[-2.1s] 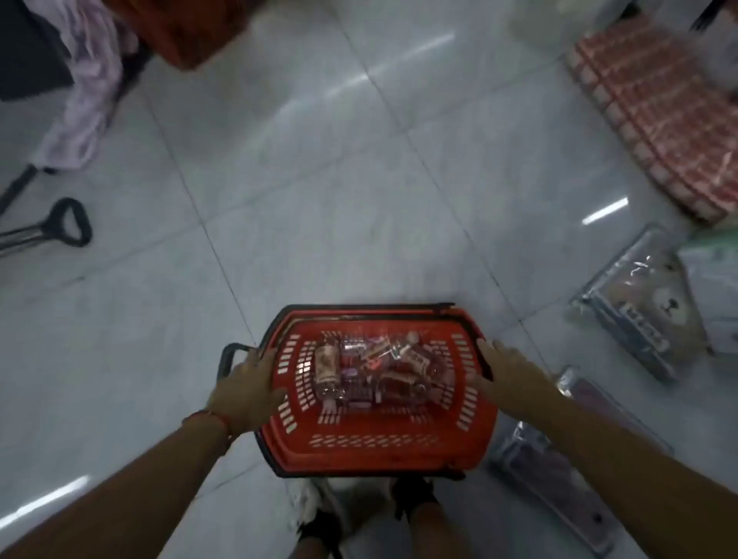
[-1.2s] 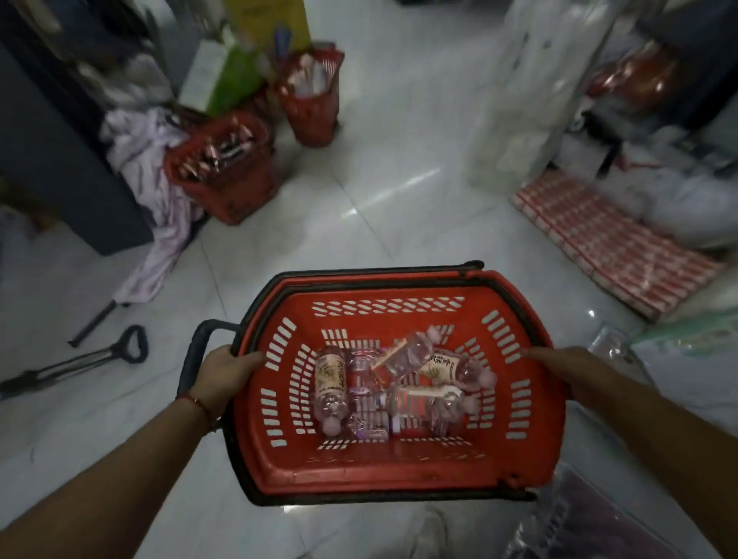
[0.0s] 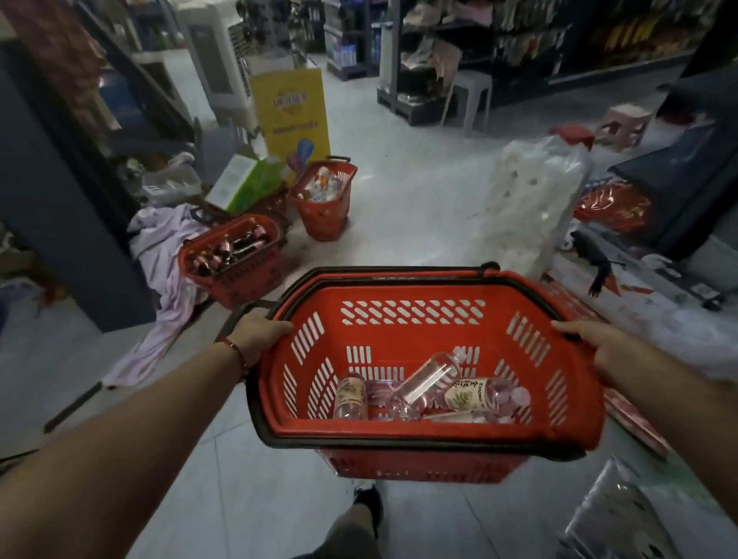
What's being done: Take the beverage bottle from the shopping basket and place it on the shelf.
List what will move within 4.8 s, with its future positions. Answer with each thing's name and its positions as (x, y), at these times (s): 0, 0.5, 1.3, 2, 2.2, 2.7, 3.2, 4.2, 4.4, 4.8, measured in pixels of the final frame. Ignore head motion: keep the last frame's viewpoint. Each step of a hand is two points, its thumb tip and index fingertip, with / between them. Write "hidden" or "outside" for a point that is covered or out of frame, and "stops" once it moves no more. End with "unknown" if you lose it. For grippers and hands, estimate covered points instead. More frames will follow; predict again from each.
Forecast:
red shopping basket: (424, 369) (397, 197) (436, 99) (455, 76) (473, 72) (530, 55) (575, 56) (622, 55) (604, 49) (550, 83)
left hand: (295, 328)/(294, 326) (317, 187)/(312, 192) (379, 94)/(373, 98) (416, 63)/(411, 68) (438, 64)/(434, 68) (502, 42)/(498, 44) (558, 43)/(557, 44) (645, 91)/(652, 96) (622, 94)/(622, 104) (555, 125)/(556, 127)
right hand: (543, 330)/(543, 339) (482, 195)/(478, 201) (493, 81)/(489, 89) (507, 70)/(506, 78) (521, 75)/(518, 78) (578, 54)/(576, 54) (614, 67)/(610, 75) (571, 89)/(559, 102) (545, 79)/(530, 97) (507, 101)/(511, 101)

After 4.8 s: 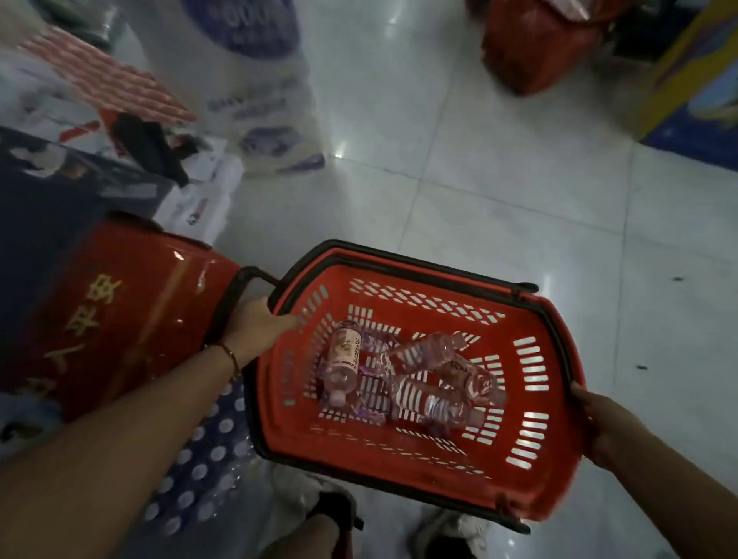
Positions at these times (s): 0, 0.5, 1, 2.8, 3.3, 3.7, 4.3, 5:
red shopping basket: (415, 380) (435, 404) (414, 485) outside outside hidden hidden hidden
clear bottle with cream leaf-print label: (470, 379) (470, 379) (470, 379) hidden hidden outside hidden hidden
left hand: (304, 323)/(296, 317) (335, 333)/(333, 334) (327, 352)/(320, 351) unknown
right hand: (564, 386)/(553, 401) (523, 397)/(515, 410) (515, 427)/(508, 441) unknown

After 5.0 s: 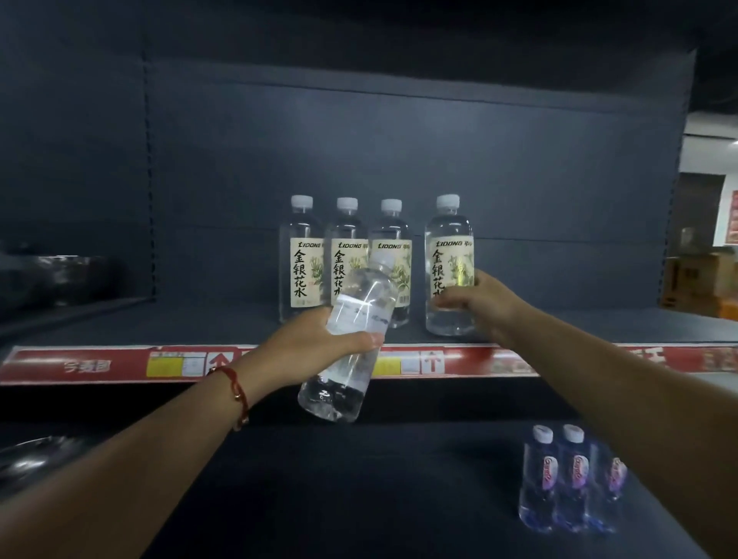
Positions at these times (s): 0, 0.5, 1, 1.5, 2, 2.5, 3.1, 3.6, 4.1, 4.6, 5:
clear bottle with cream leaf-print label: (351, 343) (349, 338) (344, 319) (429, 306) (445, 298) (465, 272) (457, 265) (444, 256) stops
clear bottle with cream leaf-print label: (450, 267) (434, 264) (417, 264) stops
left hand: (380, 335)/(374, 333) (377, 328)/(376, 330) (387, 307)/(384, 316) (445, 276)/(435, 297) (524, 269)/(500, 289) (465, 365)/(447, 328) (463, 362)/(444, 325) (550, 414)/(541, 356) unknown
right hand: (431, 303)/(436, 286) (412, 305)/(419, 287) (355, 374)/(373, 295) (496, 348)/(450, 313) (486, 369)/(484, 323) (476, 309)/(478, 294) (445, 308)/(471, 292) (595, 412)/(612, 353) unknown

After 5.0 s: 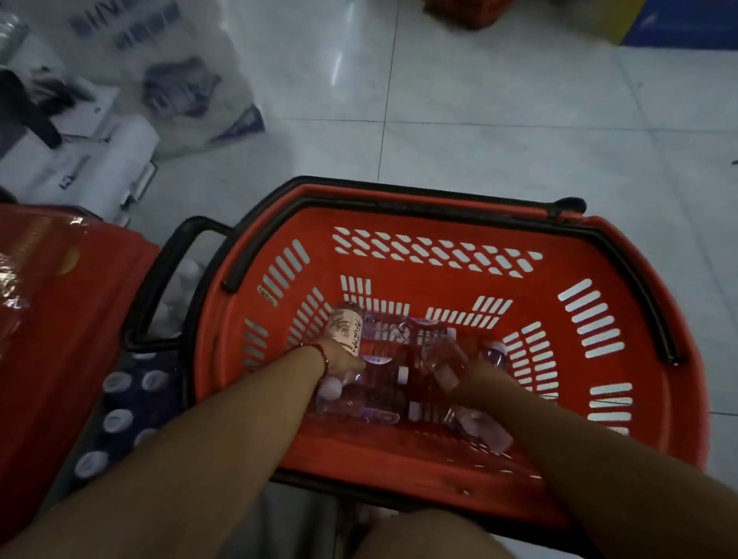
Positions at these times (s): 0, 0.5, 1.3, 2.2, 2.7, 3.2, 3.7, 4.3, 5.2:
clear bottle with cream leaf-print label: (461, 392) (395, 302) hidden hidden hidden hidden hidden hidden hidden
clear bottle with cream leaf-print label: (341, 346) (293, 290) hidden hidden hidden hidden hidden hidden hidden
left hand: (366, 362)/(335, 356) (291, 254)/(327, 326) unknown
right hand: (442, 383)/(447, 348) (386, 305)/(384, 304) unknown

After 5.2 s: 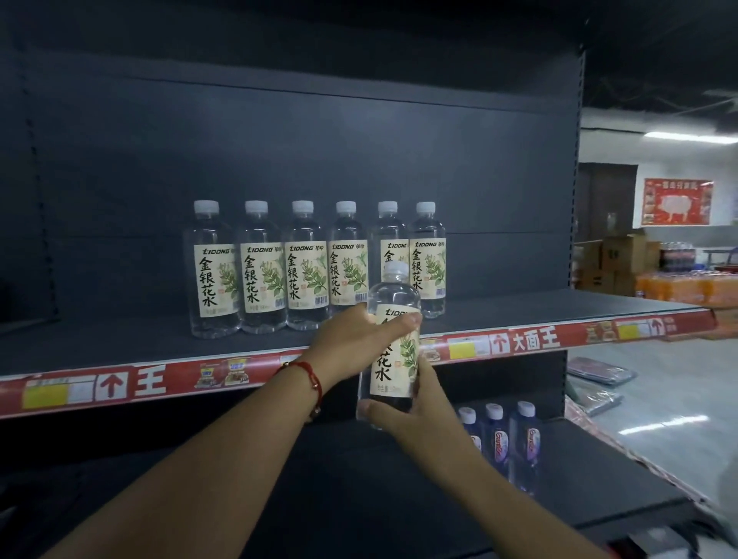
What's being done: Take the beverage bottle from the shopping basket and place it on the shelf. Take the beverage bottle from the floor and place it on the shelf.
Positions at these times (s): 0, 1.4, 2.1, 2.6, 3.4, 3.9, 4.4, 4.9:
clear bottle with cream leaf-print label: (391, 346) (467, 261) stops
left hand: (423, 313)/(386, 349) (414, 340)/(401, 319) (416, 355)/(409, 319) outside unknown
right hand: (361, 409)/(379, 361) (443, 302)/(470, 285) (481, 350)/(499, 301) outside unknown

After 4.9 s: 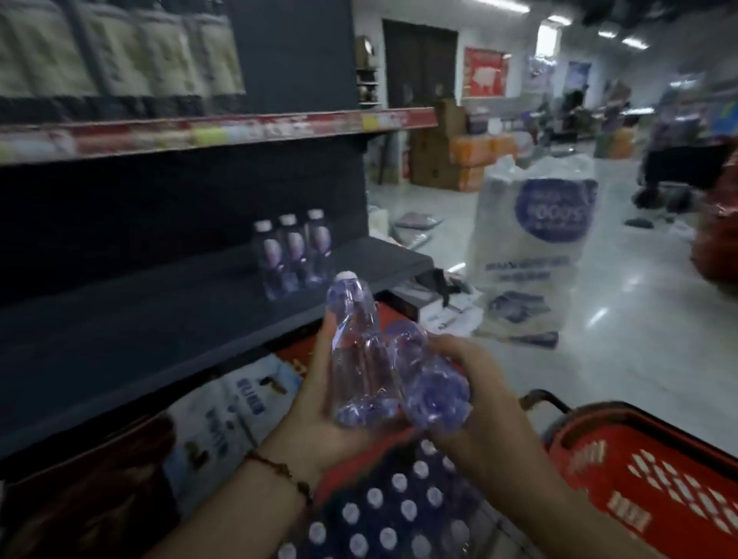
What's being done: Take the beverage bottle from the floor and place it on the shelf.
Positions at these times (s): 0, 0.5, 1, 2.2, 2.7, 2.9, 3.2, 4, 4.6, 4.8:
small purple Ganten water bottle: (424, 378) (300, 370) (297, 192) (236, 274) (243, 267) (239, 265) (234, 263) (234, 263) (234, 263) hidden
small purple Ganten water bottle: (357, 352) (244, 341) (207, 197) (142, 279) (137, 284) (139, 288) (138, 293) (200, 268) (205, 268) hidden
left hand: (381, 328)/(352, 334) (243, 285)/(286, 342) (243, 209)/(226, 204) (181, 286)/(171, 301) (181, 292)/(171, 311) (184, 295)/(173, 312) (188, 293)/(167, 312) (227, 298)/(212, 284) (364, 338)/(357, 307) (503, 399)/(495, 352)
right hand: (408, 414)/(422, 342) (298, 366)/(284, 375) (289, 230)/(296, 215) (228, 297)/(236, 288) (241, 299)/(255, 279) (235, 293)/(253, 276) (170, 361)/(169, 319) (219, 308)/(225, 285) (379, 345)/(385, 310) (511, 405)/(524, 367)

